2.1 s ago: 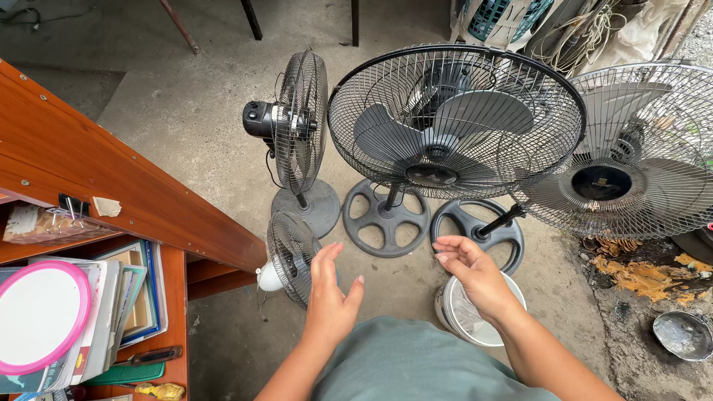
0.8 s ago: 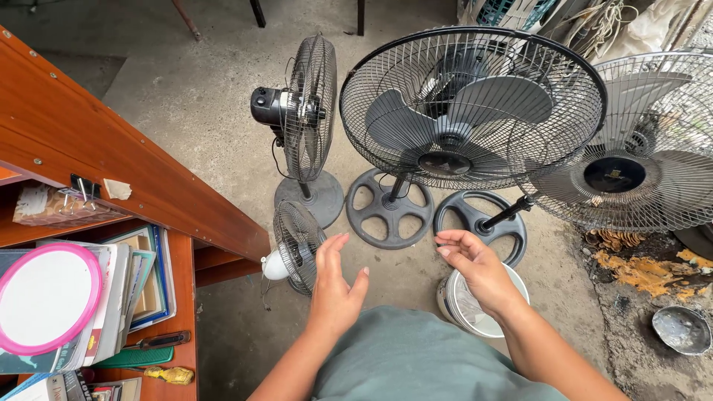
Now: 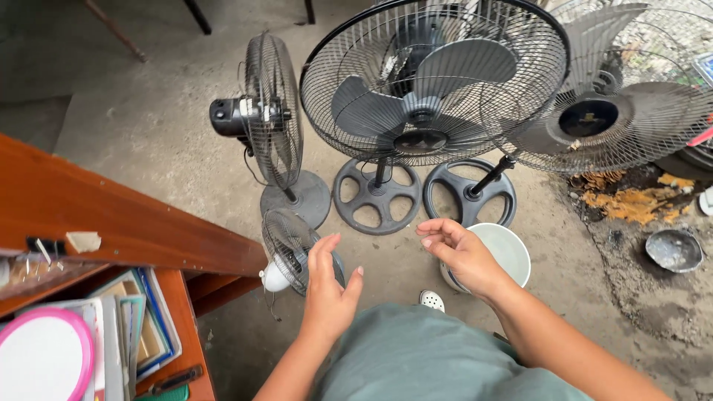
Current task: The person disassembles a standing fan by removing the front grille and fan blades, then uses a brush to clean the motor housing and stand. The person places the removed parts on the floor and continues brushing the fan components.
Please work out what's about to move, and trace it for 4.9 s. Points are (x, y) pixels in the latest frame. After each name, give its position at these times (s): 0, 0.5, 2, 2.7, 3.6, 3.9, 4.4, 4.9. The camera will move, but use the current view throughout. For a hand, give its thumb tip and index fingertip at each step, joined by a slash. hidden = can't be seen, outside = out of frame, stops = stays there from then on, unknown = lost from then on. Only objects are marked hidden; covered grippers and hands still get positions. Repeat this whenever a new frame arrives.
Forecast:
black wire front fan grille: (422, 135) (422, 135) (449, 140) (487, 105) (463, 116) (465, 124) (475, 157) (466, 158)
large black standing fan: (421, 61) (421, 61) (453, 80) (479, 42) (471, 50) (460, 56) (457, 86) (461, 86)
grey three-blade fan propeller: (421, 107) (421, 107) (451, 122) (510, 81) (480, 90) (478, 96) (460, 133) (460, 137)
left hand: (357, 271)/(336, 237) (432, 110)/(415, 50) (324, 110)/(307, 123) (529, 52)/(528, 30) (503, 48)/(508, 31) (517, 46)/(519, 25) (359, 89)/(362, 76) (345, 97)/(343, 99)
right hand: (427, 244)/(419, 233) (530, 130)/(544, 94) (557, 88)/(568, 84) (600, 85)/(595, 79) (593, 112)/(586, 121) (591, 116)/(583, 121) (616, 150)/(602, 151) (608, 147)/(599, 146)

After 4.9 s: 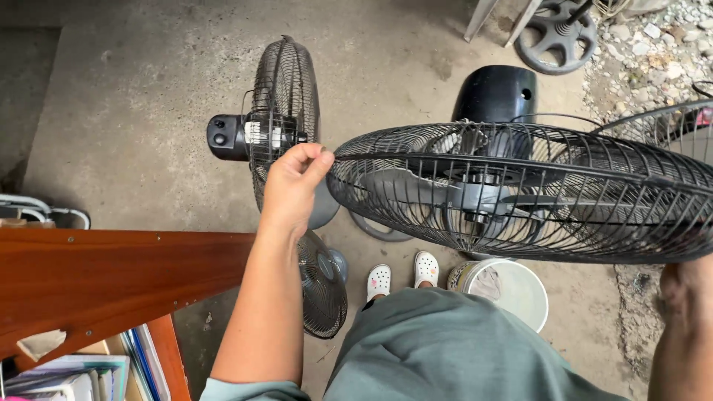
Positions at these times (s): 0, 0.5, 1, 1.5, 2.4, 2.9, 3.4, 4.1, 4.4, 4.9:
black wire front fan grille: (485, 221) (493, 227) (482, 237) (475, 230) (474, 253) (459, 247) (456, 250) (497, 258) (492, 251) (484, 243)
large black standing fan: (490, 131) (496, 138) (488, 138) (479, 131) (499, 136) (487, 127) (492, 127) (526, 166) (511, 160) (497, 152)
grey three-blade fan propeller: (479, 198) (486, 202) (476, 204) (470, 198) (488, 202) (474, 195) (475, 200) (517, 243) (505, 237) (494, 225)
left hand: (331, 153)/(330, 154) (333, 174)/(346, 174) (338, 174)/(350, 180) (315, 181)/(326, 182) (441, 165)/(449, 140) (415, 145)/(421, 139) (403, 142)/(412, 136) (390, 192)/(385, 160) (388, 205)/(362, 165) (398, 223)/(375, 175)
right hand: (683, 221)/(670, 215) (692, 219)/(684, 212) (712, 209)/(708, 205) outside/(700, 223) (455, 175)/(453, 173) (456, 169)/(453, 168) (458, 186)/(455, 186) (643, 304)/(651, 296) (628, 259)/(679, 246) (630, 226)/(678, 225)

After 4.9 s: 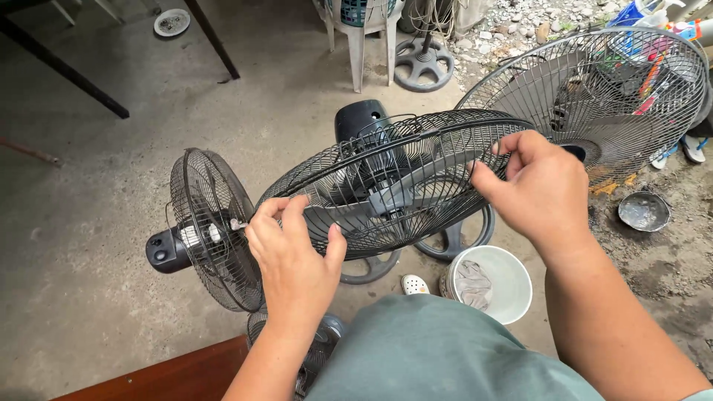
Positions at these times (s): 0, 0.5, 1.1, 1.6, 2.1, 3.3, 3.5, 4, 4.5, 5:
black wire front fan grille: (399, 217) (398, 223) (398, 222) (395, 215) (403, 223) (397, 214) (396, 226) (395, 252) (404, 279) (377, 296)
left hand: (334, 229)/(302, 200) (322, 225)/(298, 207) (377, 164)/(371, 128) (219, 214)/(240, 219) (260, 243)/(273, 243) (261, 242)/(277, 243) (258, 254)/(275, 257) (253, 284)/(269, 278) (217, 284)/(268, 302) (235, 293)/(249, 304)
right hand: (479, 167)/(504, 155) (480, 161)/(505, 163) (475, 170)/(504, 166) (484, 171)/(512, 169) (500, 159)/(521, 174) (454, 177)/(476, 162) (477, 167)/(492, 156) (487, 229)/(502, 214) (477, 281)/(499, 268) (432, 292)/(465, 273)

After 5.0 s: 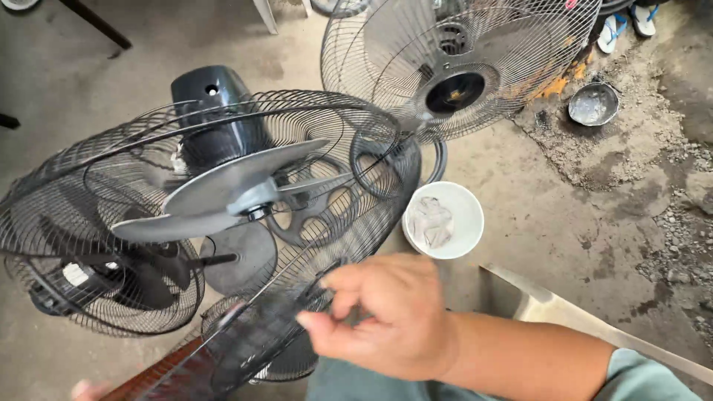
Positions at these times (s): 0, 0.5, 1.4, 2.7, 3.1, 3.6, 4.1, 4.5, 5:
black wire front fan grille: (292, 310) (357, 253) (395, 311) (423, 340) (497, 294) (517, 219) (493, 219) (484, 212) (484, 212)
left hand: (142, 344)/(176, 342) (309, 307)/(267, 306) (423, 347)/(387, 342) outside (484, 387)/(495, 356) (453, 324)/(457, 312) (481, 302)/(481, 275) (524, 222)/(522, 188) (192, 183)/(115, 140)
right hand: (309, 320)/(334, 295) (332, 318)/(336, 286) (494, 386)/(492, 373) outside (552, 386)/(518, 371) (521, 282)/(516, 270) (484, 281)/(476, 283) (509, 219)/(496, 214) (337, 146)/(321, 122)

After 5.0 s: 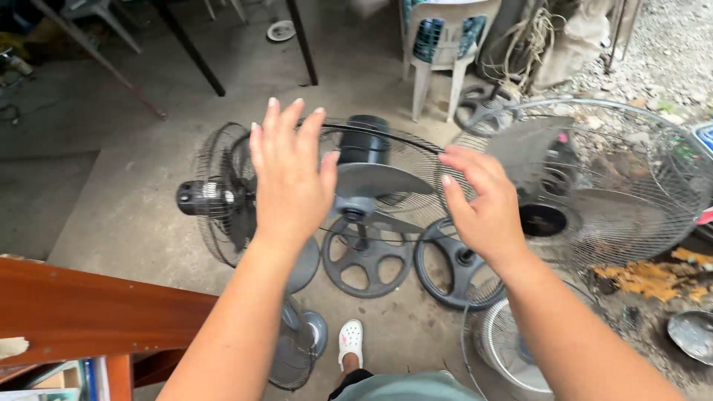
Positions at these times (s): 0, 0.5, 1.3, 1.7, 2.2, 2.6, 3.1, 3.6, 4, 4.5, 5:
grey three-blade fan propeller: (355, 203) (354, 199) (369, 201) (373, 197) (372, 195) (370, 199) stops
black blade lock knob: (353, 215) (353, 215) (362, 212) (367, 211) (368, 209) (368, 213) (366, 214) (358, 207) (363, 212) (367, 210) (369, 214)
left hand: (337, 156)/(320, 107) (331, 218)/(331, 204) (354, 211)/(343, 197) (356, 204)/(345, 208) (357, 201)/(347, 204) (363, 204)/(344, 198) (366, 206)/(347, 198) (359, 203)/(344, 193) (360, 203)/(346, 195) (362, 205)/(346, 198) (367, 210)/(343, 199)
right hand: (447, 179)/(444, 156) (373, 230)/(369, 241) (365, 214)/(358, 230) (364, 217)/(371, 235) (364, 219)/(383, 236) (367, 214)/(367, 225) (379, 217)/(359, 230) (375, 212)/(355, 222) (370, 222)/(366, 232) (360, 222)/(368, 239) (364, 224)/(380, 233)

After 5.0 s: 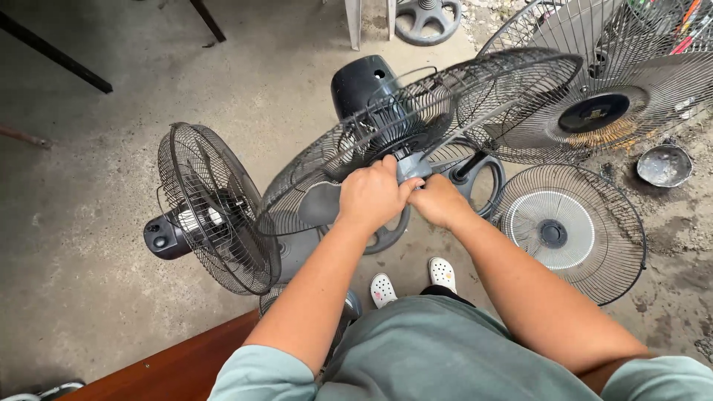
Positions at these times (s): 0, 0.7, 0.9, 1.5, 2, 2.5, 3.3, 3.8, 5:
large black standing fan: (378, 111) (378, 110) (375, 111) (374, 114) (380, 115) (374, 115) (413, 110) (403, 101) (401, 103)
grey three-blade fan propeller: (412, 168) (412, 167) (410, 167) (410, 172) (416, 173) (411, 171) (436, 167) (422, 169) (428, 165)
black blade lock knob: (420, 185) hidden hidden hidden (415, 199) (425, 193) (441, 184) (428, 183) (435, 179)
left hand: (421, 183)/(386, 177) (421, 183)/(386, 178) (420, 184)/(387, 179) (417, 185)/(385, 182) (415, 186)/(386, 181) (414, 186)/(386, 184) (446, 190)/(442, 204) (444, 183)/(444, 192) (437, 176)/(440, 184)
right hand: (410, 195)/(424, 198) (411, 191)/(417, 202) (406, 202)/(409, 208) (405, 200)/(404, 205) (420, 207)/(428, 212) (411, 211)/(415, 210) (465, 174)/(472, 158) (469, 168)/(468, 164) (473, 165)/(471, 162)

